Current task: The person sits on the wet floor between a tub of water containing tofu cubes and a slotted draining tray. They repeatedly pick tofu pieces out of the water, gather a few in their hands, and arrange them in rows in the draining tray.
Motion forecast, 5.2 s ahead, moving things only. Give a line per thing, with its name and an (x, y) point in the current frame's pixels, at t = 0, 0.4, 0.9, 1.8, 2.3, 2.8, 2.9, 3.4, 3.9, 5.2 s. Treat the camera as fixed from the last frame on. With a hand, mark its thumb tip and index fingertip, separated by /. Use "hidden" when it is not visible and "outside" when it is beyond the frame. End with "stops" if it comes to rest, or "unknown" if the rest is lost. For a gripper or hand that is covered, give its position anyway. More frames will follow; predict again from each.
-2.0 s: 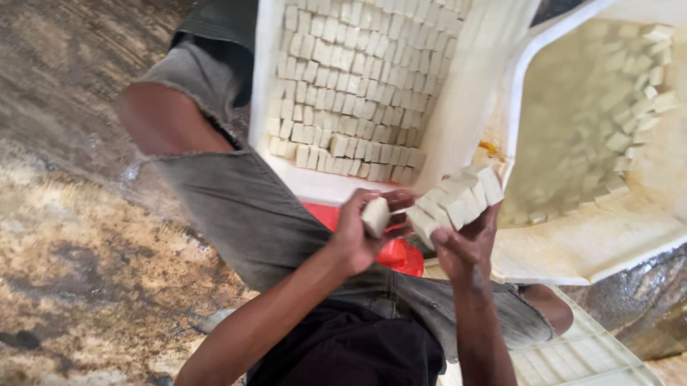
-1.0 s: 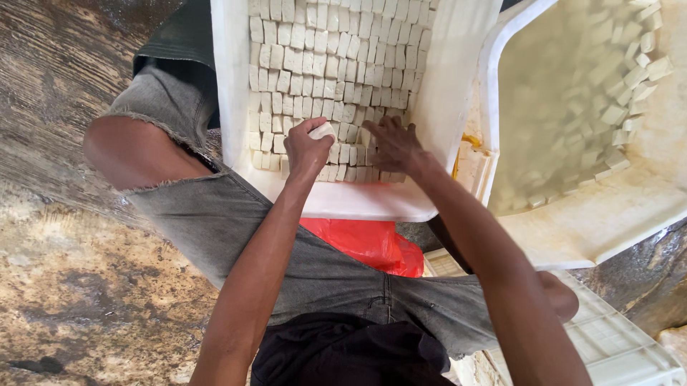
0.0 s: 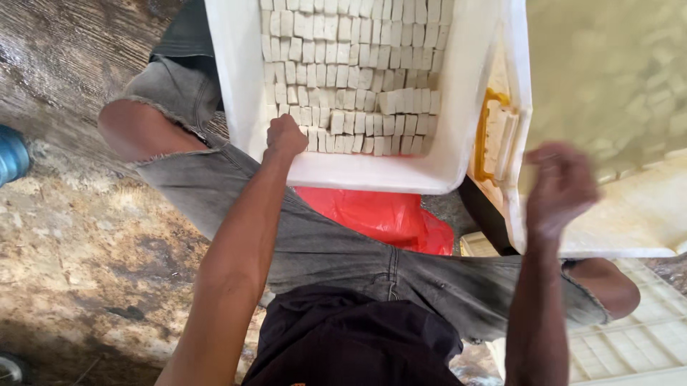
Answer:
small bunch of white tofu pieces: hidden hidden hidden hidden (537, 97) (374, 121) (364, 130) (288, 122) hidden hidden
left hand: (301, 134)/(293, 127) (290, 156)/(272, 149) (274, 160)/(262, 152) (299, 143)/(285, 141) (415, 98)/(418, 105) (357, 93)/(377, 99) (349, 95)/(383, 130) outside (183, 3)/outside outside
right hand: (548, 149)/(542, 153) (505, 159)/(512, 150) (476, 154)/(488, 155) (526, 120)/(552, 108) (544, 98)/(557, 66) (352, 125)/(351, 85) (352, 149)/(359, 105) (283, 137)/(284, 112) (275, 127)/(265, 115) (551, 178)/(555, 171)

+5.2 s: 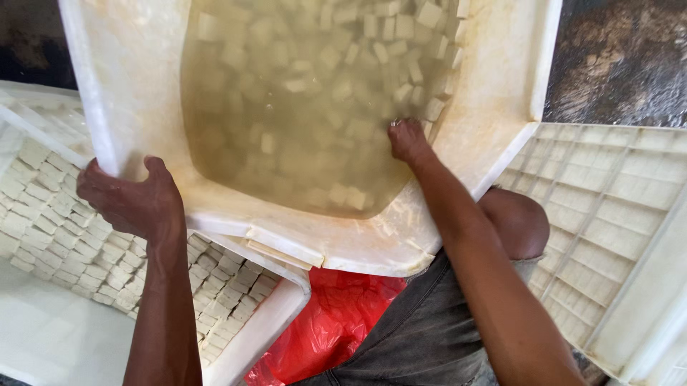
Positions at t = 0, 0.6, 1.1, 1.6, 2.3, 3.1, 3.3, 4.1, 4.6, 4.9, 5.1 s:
small bunch of white tofu pieces: hidden hidden hidden (344, 181) (334, 178) (162, 325) (182, 305) (193, 294) (199, 297) (195, 311) (195, 311)
left hand: (150, 172)/(95, 166) (146, 173)/(100, 165) (150, 170)/(107, 163) (152, 168)/(106, 162) (158, 153)/(105, 156) (128, 312)/(138, 295) (162, 301)/(168, 286) (213, 297)/(198, 293) (228, 306)/(203, 290) (216, 320)/(192, 302) (200, 326)/(176, 307)
right hand: (393, 139)/(391, 131) (395, 156)/(394, 153) (351, 198)/(341, 183) (345, 191)/(340, 169) (330, 192)/(329, 169) (173, 339)/(162, 315) (210, 301)/(183, 301) (208, 297)/(200, 282) (198, 301)/(180, 291) (283, 161)/(285, 135) (320, 175)/(316, 134)

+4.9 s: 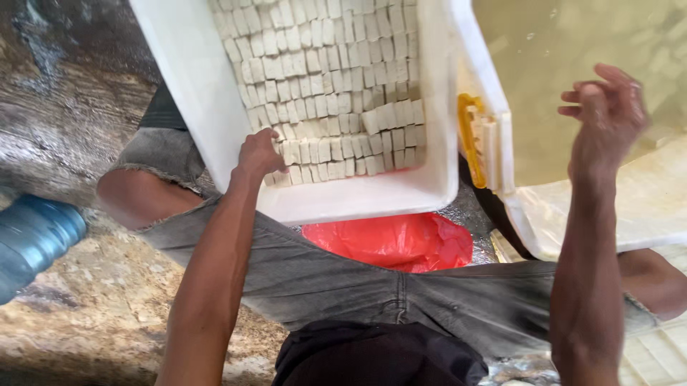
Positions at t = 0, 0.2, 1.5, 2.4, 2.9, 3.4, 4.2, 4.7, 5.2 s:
small bunch of white tofu pieces: hidden hidden hidden (485, 165) (514, 184) (413, 208) (421, 244) (392, 229) (362, 174)
left hand: (289, 169)/(276, 136) (280, 164)/(269, 131) (266, 139)/(258, 126) (274, 139)/(265, 124) (491, 219)/(483, 149) (380, 181)/(409, 177) (388, 202)/(444, 224) (371, 204)/(413, 193) (308, 179)/(350, 180)
right hand: (544, 102)/(573, 81) (480, 129)/(513, 91) (459, 156)/(465, 150) (487, 156)/(477, 146) (548, 181)/(548, 126) (422, 254)/(462, 199) (404, 269)/(408, 253) (381, 258)/(372, 238) (359, 198)/(358, 146)

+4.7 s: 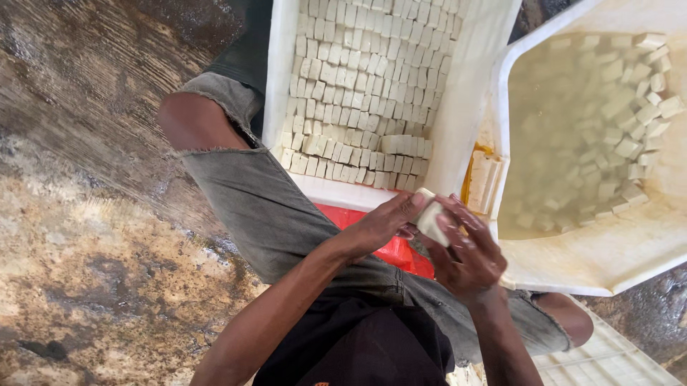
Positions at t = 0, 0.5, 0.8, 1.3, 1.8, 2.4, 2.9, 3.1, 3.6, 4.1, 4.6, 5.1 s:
small bunch of white tofu pieces: (432, 218) (402, 179) (316, 137) hidden hidden hidden hidden hidden hidden hidden hidden hidden
small bunch of white tofu pieces: hidden hidden hidden hidden hidden hidden hidden hidden (610, 167) (585, 154) (565, 152) (554, 158)
left hand: (419, 197)/(433, 205) (364, 169)/(379, 186) (289, 89)/(298, 72) (315, 142)/(316, 136) (303, 150)/(303, 147) (399, 110)/(389, 94) (494, 71)/(498, 35) (482, 75)/(489, 38) (489, 74)/(487, 47) (493, 80)/(483, 58) (498, 80)/(488, 57) (500, 78)/(495, 55)
right hand: (425, 234)/(437, 210) (393, 197)/(406, 158) (315, 150)/(316, 125) (300, 148)/(305, 136) (313, 154)/(311, 135) (537, 212)/(540, 208) (568, 190)/(585, 190) (554, 196)/(570, 193) (599, 171)/(623, 164) (578, 158)/(593, 147) (548, 161)/(569, 148) (523, 169)/(558, 149)

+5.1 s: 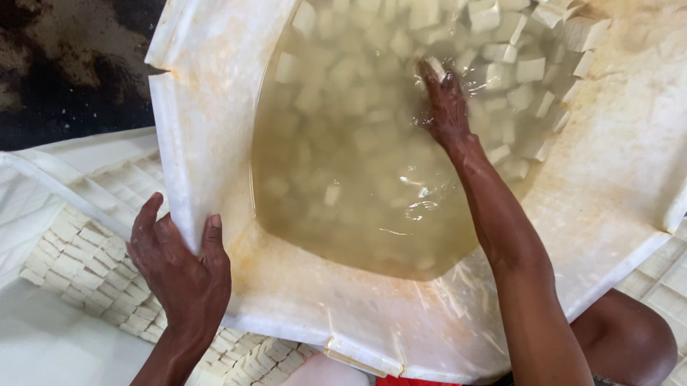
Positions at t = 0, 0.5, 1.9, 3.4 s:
small bunch of white tofu pieces: (434, 71) (428, 96) (226, 344) hidden
left hand: (217, 222)/(184, 217) (219, 219)/(184, 213) (202, 332)/(193, 313) (187, 333)/(176, 315)
right hand: (423, 113)/(423, 65) (419, 119)/(427, 75) (258, 355)/(205, 339) (376, 125)/(394, 96)

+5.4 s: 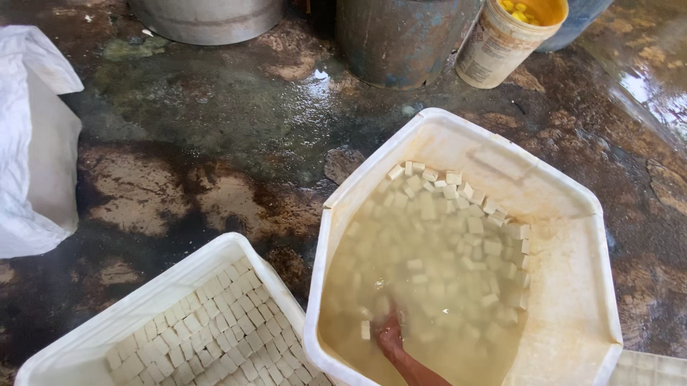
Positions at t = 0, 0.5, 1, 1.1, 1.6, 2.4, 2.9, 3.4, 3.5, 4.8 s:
bunch of white tofu pieces: hidden (380, 304) (386, 303) (395, 310) outside outside outside outside outside outside
right hand: (377, 310)/(390, 286) (367, 309)/(389, 282) (383, 302)/(394, 284) (393, 312)/(399, 289) outside outside outside outside outside outside

